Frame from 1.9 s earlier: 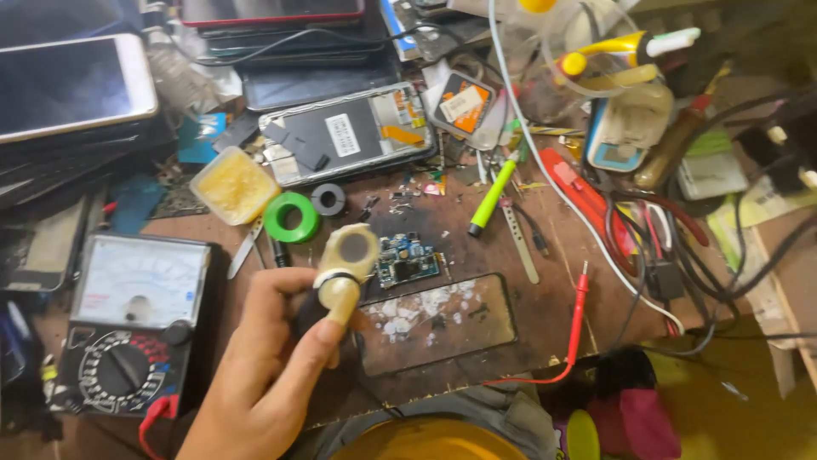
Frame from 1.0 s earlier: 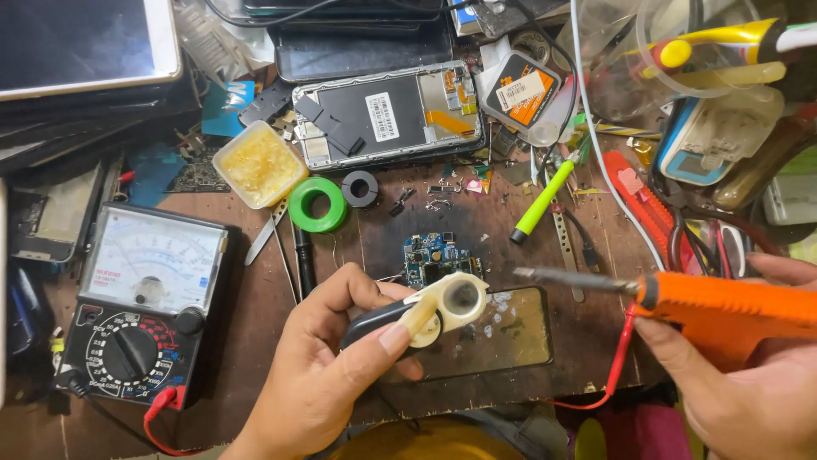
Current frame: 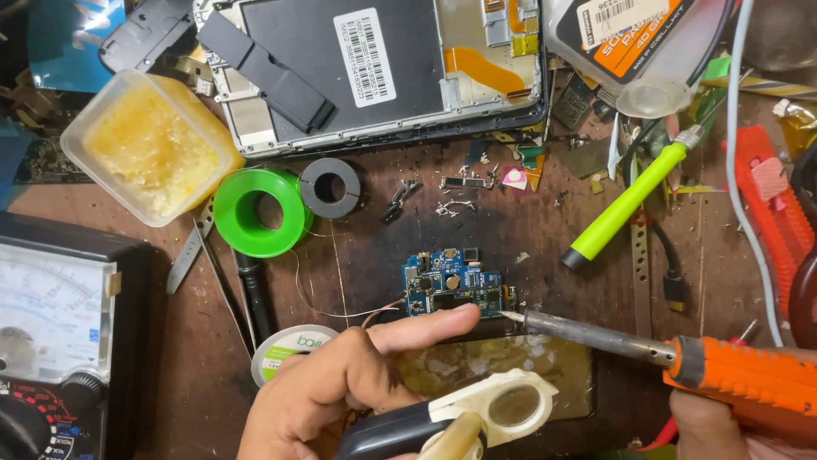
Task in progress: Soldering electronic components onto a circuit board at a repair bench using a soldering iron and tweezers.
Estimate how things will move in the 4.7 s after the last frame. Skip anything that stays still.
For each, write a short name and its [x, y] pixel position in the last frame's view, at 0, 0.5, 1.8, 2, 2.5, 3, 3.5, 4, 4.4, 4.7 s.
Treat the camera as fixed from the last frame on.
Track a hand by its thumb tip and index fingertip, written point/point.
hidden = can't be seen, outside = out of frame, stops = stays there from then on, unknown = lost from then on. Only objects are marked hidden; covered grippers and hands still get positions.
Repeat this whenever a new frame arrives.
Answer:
black and cream folding magnifier loupe: [447, 419] [450, 410] [446, 418] [445, 417] [433, 394] [446, 415] [442, 409] stops
orange soldering iron: [696, 362] [696, 362] [686, 367] [686, 364] [713, 362] [709, 364] [698, 361] [693, 361] [684, 366] [676, 363]
left hand: [430, 418]/[400, 440] [433, 412]/[402, 433] [426, 404]/[395, 436] [422, 412]/[395, 434] [411, 426]/[391, 408] [437, 452]/[409, 424] [434, 447]/[404, 421] [432, 444]/[406, 428] [429, 448]/[403, 430] [437, 447]/[404, 429]
right hand: [691, 351]/[743, 355] [687, 357]/[742, 354] [678, 348]/[731, 372] [678, 345]/[734, 376] [701, 354]/[755, 361] [704, 364]/[734, 421] [695, 338]/[740, 370] [692, 330]/[740, 365] [682, 339]/[742, 360] [667, 335]/[723, 367]

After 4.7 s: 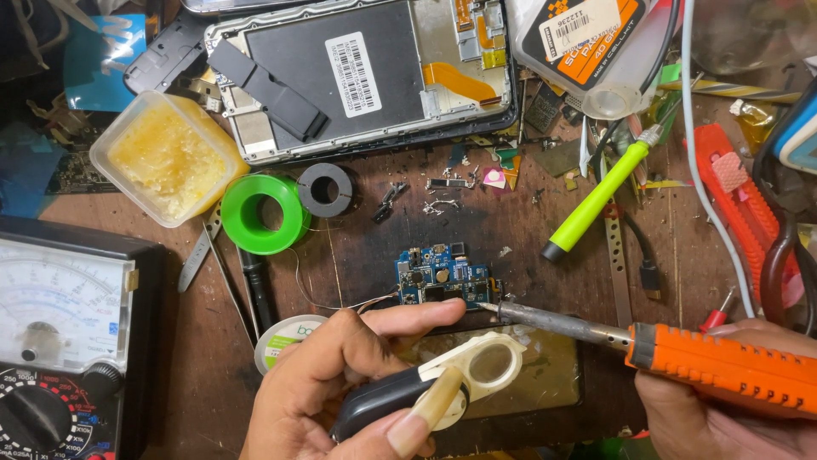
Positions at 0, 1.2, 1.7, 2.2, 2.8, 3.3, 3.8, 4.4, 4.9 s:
right hand: [655, 323]/[709, 352] [650, 328]/[716, 349] [649, 324]/[714, 349] [648, 322]/[711, 351] [650, 325]/[713, 350] [655, 327]/[722, 352] [652, 325]/[717, 353] [650, 326]/[717, 352] [647, 355]/[718, 354]

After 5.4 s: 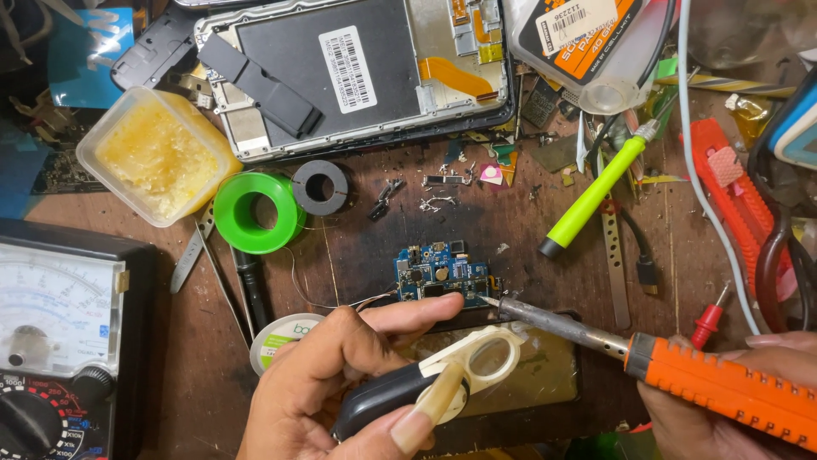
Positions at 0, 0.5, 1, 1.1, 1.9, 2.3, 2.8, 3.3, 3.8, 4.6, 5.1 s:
orange soldering iron: [661, 362] [677, 344] [668, 334] [666, 334] [662, 333] [662, 331] [664, 332] [671, 334] [661, 334] stops
right hand: [657, 349]/[711, 378] [672, 323]/[734, 355] [664, 310]/[722, 338] [661, 313]/[722, 340] [653, 310]/[716, 343] [654, 304]/[715, 347] [666, 302]/[715, 349] [671, 305]/[726, 335] [660, 313]/[723, 328] [670, 305]/[724, 334] [660, 304]/[719, 330]

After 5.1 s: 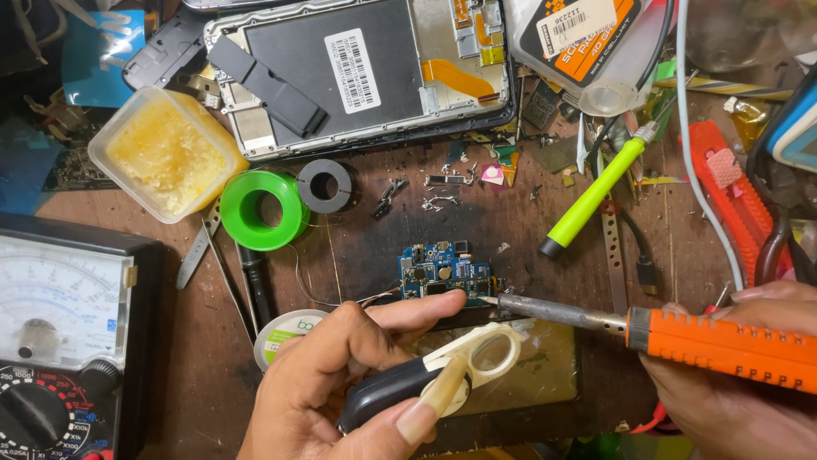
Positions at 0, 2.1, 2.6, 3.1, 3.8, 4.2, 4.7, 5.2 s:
black and cream folding magnifier loupe: [431, 374] [284, 383] [302, 398] outside [593, 393] [649, 338] [712, 295] [709, 253]
left hand: [433, 401]/[400, 394] outside/[235, 406] outside/[258, 413] outside outside/[428, 447] outside/[413, 394] outside/[340, 412] outside

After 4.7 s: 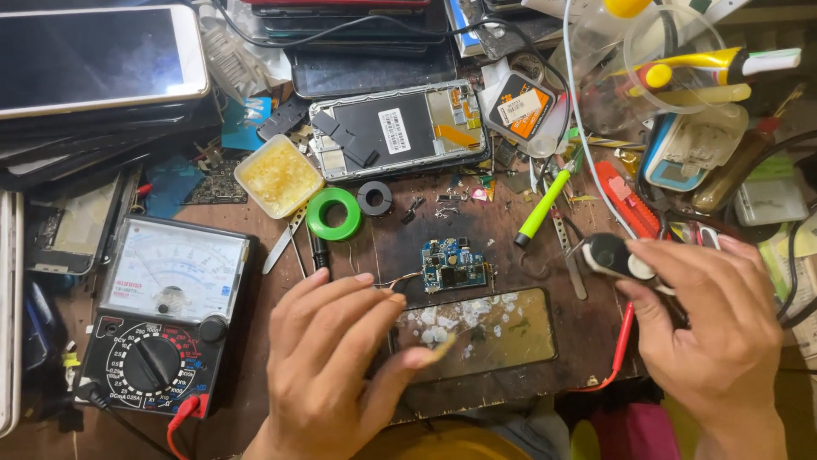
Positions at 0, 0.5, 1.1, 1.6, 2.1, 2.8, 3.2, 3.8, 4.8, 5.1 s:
black and cream folding magnifier loupe: [622, 259] [618, 235] [629, 224] stops
metal tweezers: [300, 259] [300, 259] [300, 259] [302, 329] [551, 358] [638, 290] [648, 281] [557, 285] stops
left hand: [427, 351]/[403, 307] [245, 375]/[273, 336] [185, 448]/[256, 356] [134, 444]/[224, 352] [438, 349]/[426, 309] [458, 334]/[448, 294] [466, 349]/[461, 286] [467, 345]/[448, 285] stops
right hand: [625, 274]/[636, 249] [615, 249]/[621, 223] [313, 395]/[305, 376] outside/[310, 442] [619, 392]/[645, 372] [662, 295]/[690, 286] [574, 263]/[587, 255] [512, 282]/[536, 283] stops

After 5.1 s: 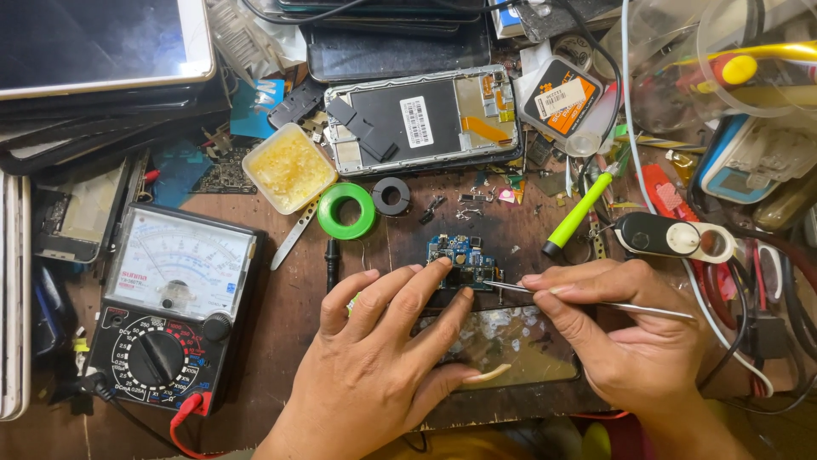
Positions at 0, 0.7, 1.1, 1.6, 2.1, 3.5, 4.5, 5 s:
metal tweezers: [587, 300] [583, 304] [598, 302] [611, 302] [591, 310] [585, 303] [625, 291] [608, 296]
left hand: [480, 367]/[465, 300] [482, 368]/[466, 300] [484, 370]/[469, 302] [476, 364]/[451, 303] [471, 369]/[451, 306] [474, 359]/[455, 293] [477, 353]/[450, 300] [481, 356]/[449, 318]
right hand: [540, 297]/[563, 300] [537, 306]/[556, 305] [559, 298]/[579, 293] [557, 291]/[568, 285] [542, 312]/[557, 300] [537, 298]/[542, 289] [579, 274]/[579, 277] [547, 287]/[553, 274]

